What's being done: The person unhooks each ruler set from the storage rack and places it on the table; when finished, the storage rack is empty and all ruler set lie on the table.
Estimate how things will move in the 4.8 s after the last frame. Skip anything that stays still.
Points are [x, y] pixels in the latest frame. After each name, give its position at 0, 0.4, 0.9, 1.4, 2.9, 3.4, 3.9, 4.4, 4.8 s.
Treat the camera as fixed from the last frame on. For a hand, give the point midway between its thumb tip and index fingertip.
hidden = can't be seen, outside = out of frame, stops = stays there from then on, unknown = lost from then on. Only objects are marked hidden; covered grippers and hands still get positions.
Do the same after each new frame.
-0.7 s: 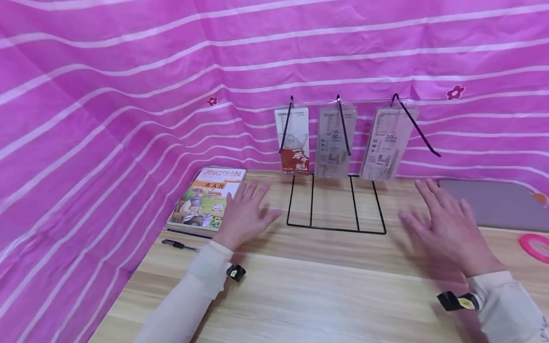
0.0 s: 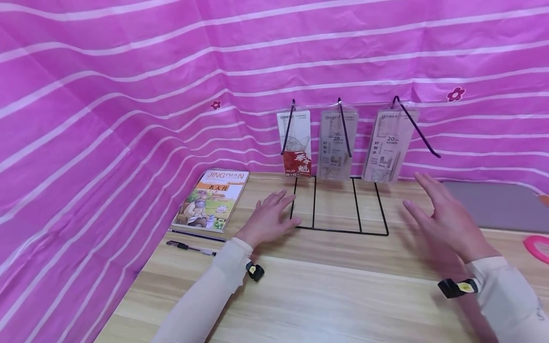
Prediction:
pink packaged ruler set: [389, 145] [389, 145] [389, 145] [388, 145] [413, 177] [423, 197] [434, 213] [454, 227] [457, 224]
right hand: [410, 187] [406, 180] [399, 165] [395, 159] [432, 175] [446, 198] [461, 215] [482, 227] [481, 218]

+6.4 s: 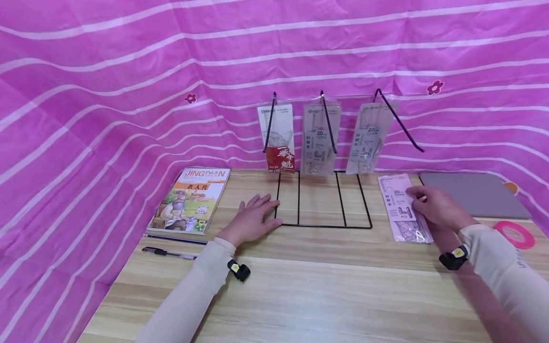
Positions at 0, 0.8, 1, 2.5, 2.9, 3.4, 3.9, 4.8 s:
pink packaged ruler set: [404, 207] [389, 213] stops
bluish packaged ruler set: [369, 137] [369, 137] [369, 137] [371, 143] [382, 154] [399, 171] [421, 204] [446, 262]
right hand: [409, 199] [409, 186] [405, 182] [378, 153] [389, 155] [411, 172] [438, 203] [464, 258]

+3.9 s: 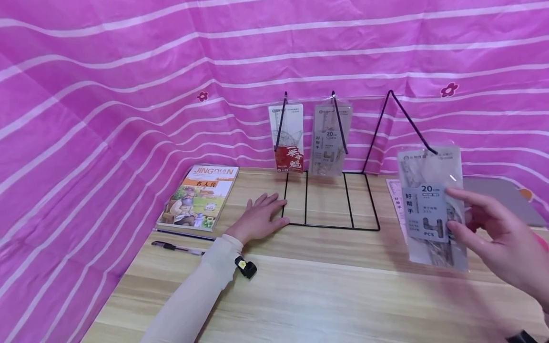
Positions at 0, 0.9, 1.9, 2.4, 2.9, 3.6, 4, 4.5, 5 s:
bluish packaged ruler set: [433, 207] [457, 266] [445, 308] [441, 307] stops
right hand: [450, 207] [475, 264] [457, 304] [451, 304] [450, 302] [459, 226] [415, 196] [360, 175] [339, 159]

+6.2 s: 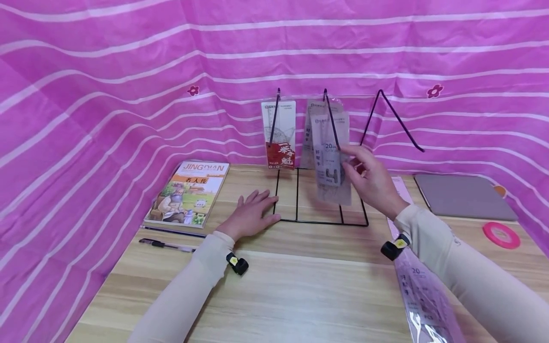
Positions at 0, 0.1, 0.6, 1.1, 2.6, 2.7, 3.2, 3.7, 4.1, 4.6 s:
clear packaged ruler set: [331, 158] [335, 162] [348, 177] [356, 193] [386, 254] [384, 261] [380, 278] [378, 282] stops
right hand: [339, 156] [343, 157] [357, 172] [367, 189] [392, 240] [390, 246] [380, 260] [377, 266] [377, 267] [377, 253]

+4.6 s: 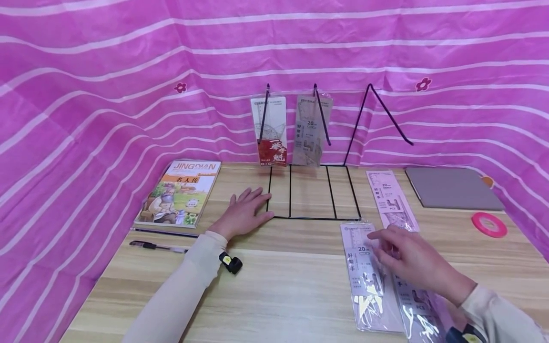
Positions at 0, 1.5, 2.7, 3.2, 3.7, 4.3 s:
clear packaged ruler set: [311, 131] [311, 131] [315, 145] [324, 153] [334, 170] [343, 191]
right hand: [369, 247] [323, 161] [328, 146] [338, 151] [351, 170] [363, 193]

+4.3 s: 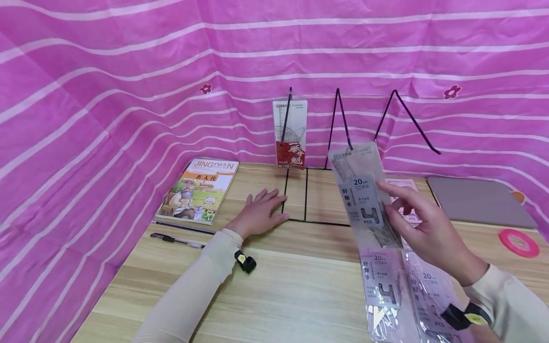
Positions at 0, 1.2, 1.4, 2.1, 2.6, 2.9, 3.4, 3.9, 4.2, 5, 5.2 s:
clear packaged ruler set: [365, 196] [361, 248] [355, 254] [341, 267] [337, 276] stops
right hand: [384, 201] [373, 246] [365, 251] [348, 260] [343, 270] [344, 271] [352, 253] [376, 225] [374, 220] [366, 214] [365, 214]

